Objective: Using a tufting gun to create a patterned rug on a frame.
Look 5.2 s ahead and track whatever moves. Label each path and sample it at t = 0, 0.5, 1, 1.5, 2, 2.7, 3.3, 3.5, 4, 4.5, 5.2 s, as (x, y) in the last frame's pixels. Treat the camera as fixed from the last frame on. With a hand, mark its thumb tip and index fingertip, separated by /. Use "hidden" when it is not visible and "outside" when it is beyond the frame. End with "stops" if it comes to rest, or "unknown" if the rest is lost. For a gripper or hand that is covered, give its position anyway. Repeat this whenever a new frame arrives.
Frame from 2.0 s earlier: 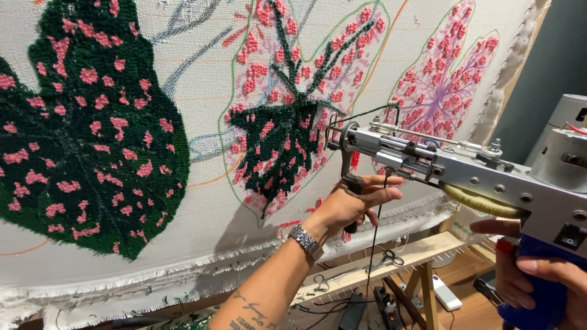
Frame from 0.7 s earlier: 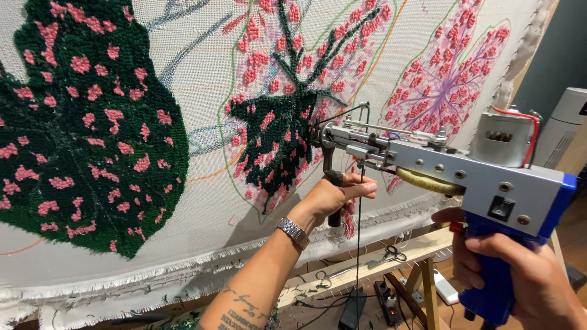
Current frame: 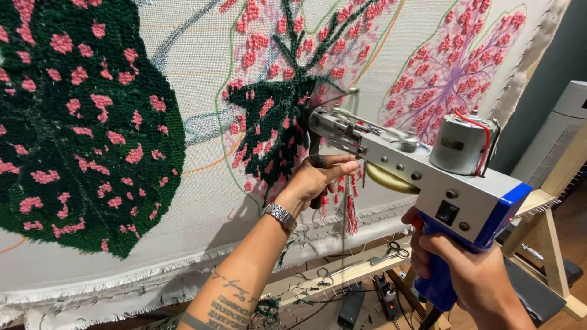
silver and blue tufting gun: (410, 171) (441, 175) (499, 183) (470, 175) (456, 170) (406, 170) (418, 170) (420, 166) (429, 161) (440, 143) (476, 154)
left hand: (355, 166)/(354, 164) (364, 171)/(363, 160) (394, 186)/(404, 188) (379, 202)/(382, 207) (379, 198)/(378, 205) (341, 170)/(338, 174) (342, 166)/(337, 168) (344, 161)/(337, 165) (347, 158)/(342, 161) (350, 145)/(344, 148) (366, 149)/(371, 134)
right hand: (424, 239)/(411, 220) (455, 252)/(438, 220) (542, 277)/(504, 242) (525, 273)/(486, 238) (509, 262)/(471, 230) (413, 246)/(392, 225) (424, 242)/(403, 224) (427, 239)/(403, 223) (440, 232)/(416, 215) (450, 215)/(420, 201) (488, 232)/(450, 199)

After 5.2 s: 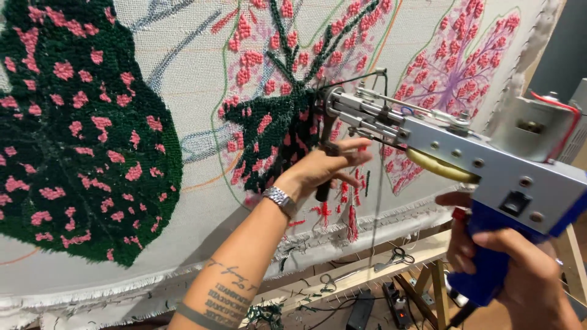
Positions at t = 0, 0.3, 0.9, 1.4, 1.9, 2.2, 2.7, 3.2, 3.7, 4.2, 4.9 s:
silver and blue tufting gun: (470, 158) (493, 174) (518, 181) (506, 180) (499, 177) (497, 179) (472, 165) (464, 160) (419, 153) (436, 154) (442, 137)
left hand: (359, 156)/(365, 140) (393, 171)/(403, 174) (404, 193)/(410, 195) (390, 202)/(395, 205) (387, 194)/(401, 192) (389, 192)/(399, 194) (384, 183)/(391, 191) (371, 171)/(378, 177) (348, 155)/(347, 162) (347, 162)/(352, 163) (350, 147)/(354, 148)
right hand: (484, 237)/(446, 204) (525, 263)/(493, 225) (543, 264)/(500, 230) (545, 265)/(497, 229) (548, 270)/(502, 240) (547, 269)/(496, 233) (531, 262)/(488, 230) (496, 243)/(456, 213) (443, 228)/(412, 209) (462, 235)/(424, 211) (463, 217)/(427, 197)

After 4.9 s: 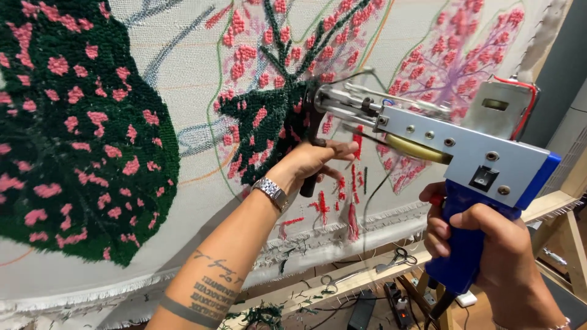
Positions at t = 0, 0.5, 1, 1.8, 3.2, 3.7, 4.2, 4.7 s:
silver and blue tufting gun: (441, 138) (471, 158) (497, 194) (401, 240) (322, 224) (340, 197) (371, 166) (397, 192)
left hand: (349, 148)/(355, 149) (366, 159)/(373, 152) (398, 182)/(403, 185) (330, 262)/(339, 264) (255, 258)/(261, 257) (282, 250)/(292, 249) (303, 232)/(310, 221) (327, 238)/(336, 233)
right hand: (462, 218)/(426, 198) (492, 245)/(450, 209) (521, 285)/(480, 235) (440, 276)/(432, 257) unknown

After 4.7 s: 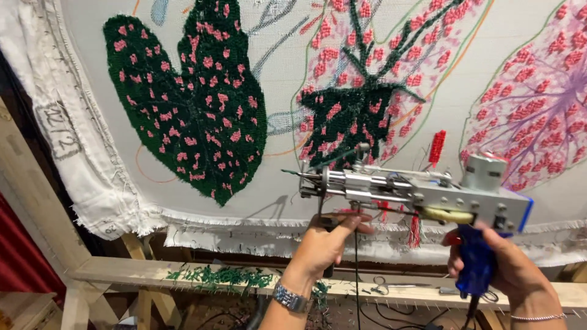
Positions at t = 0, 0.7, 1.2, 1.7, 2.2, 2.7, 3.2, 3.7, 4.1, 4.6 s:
silver and blue tufting gun: (451, 200) (477, 207) (490, 210) (497, 211) (538, 228) (561, 238) (559, 227) (559, 231) (570, 198) (582, 172)
left hand: (354, 216)/(367, 217) (384, 220)/(392, 225) (395, 228)/(402, 231) (401, 226)/(403, 231) (420, 235)/(427, 242) (431, 253)/(435, 255) (433, 238)/(429, 242) (429, 233)/(433, 241) (408, 208)/(412, 212) (427, 222)/(397, 170)
right hand: (488, 233)/(454, 232) (517, 246)/(463, 243) (531, 249)/(484, 251) (543, 255)/(488, 254) outside/(517, 264) outside/(553, 283) outside/(554, 277) outside/(553, 278) outside/(581, 269) outside

